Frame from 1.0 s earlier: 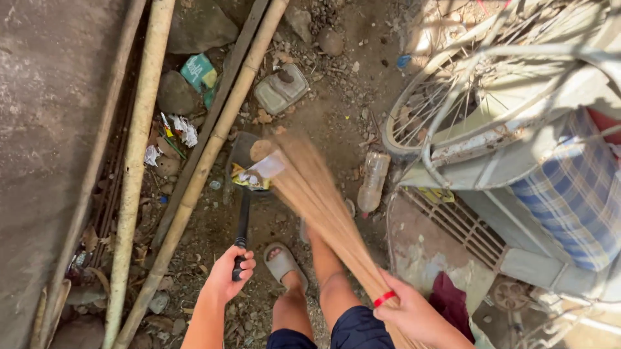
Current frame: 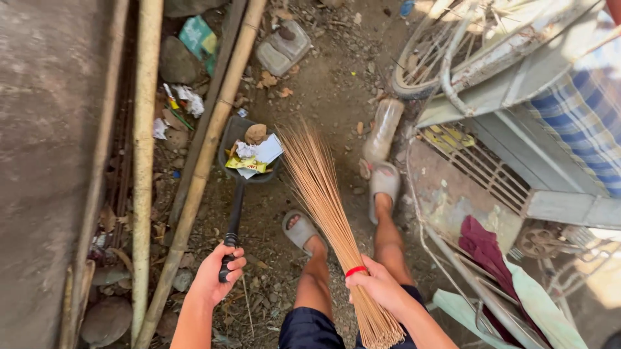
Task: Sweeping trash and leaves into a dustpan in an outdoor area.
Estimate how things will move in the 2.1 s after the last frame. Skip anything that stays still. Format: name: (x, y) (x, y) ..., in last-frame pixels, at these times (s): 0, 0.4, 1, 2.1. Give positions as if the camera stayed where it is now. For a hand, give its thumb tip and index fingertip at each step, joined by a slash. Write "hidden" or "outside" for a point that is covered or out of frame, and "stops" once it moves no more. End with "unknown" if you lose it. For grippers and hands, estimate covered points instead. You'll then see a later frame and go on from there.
stick broom with red band: (338, 233) (369, 232) (371, 211) (372, 210)
black long-handled dustpan: (244, 170) (244, 152) (267, 147) (256, 147)
yellow wrapper: (447, 138) (447, 138) (447, 138) (400, 108)
left hand: (233, 248)/(231, 248) (230, 245)/(230, 247) (252, 240)/(250, 232) (236, 248)/(237, 233)
right hand: (350, 280)/(345, 266) (386, 312)/(381, 287) (372, 242)/(371, 239) (368, 244)/(373, 229)

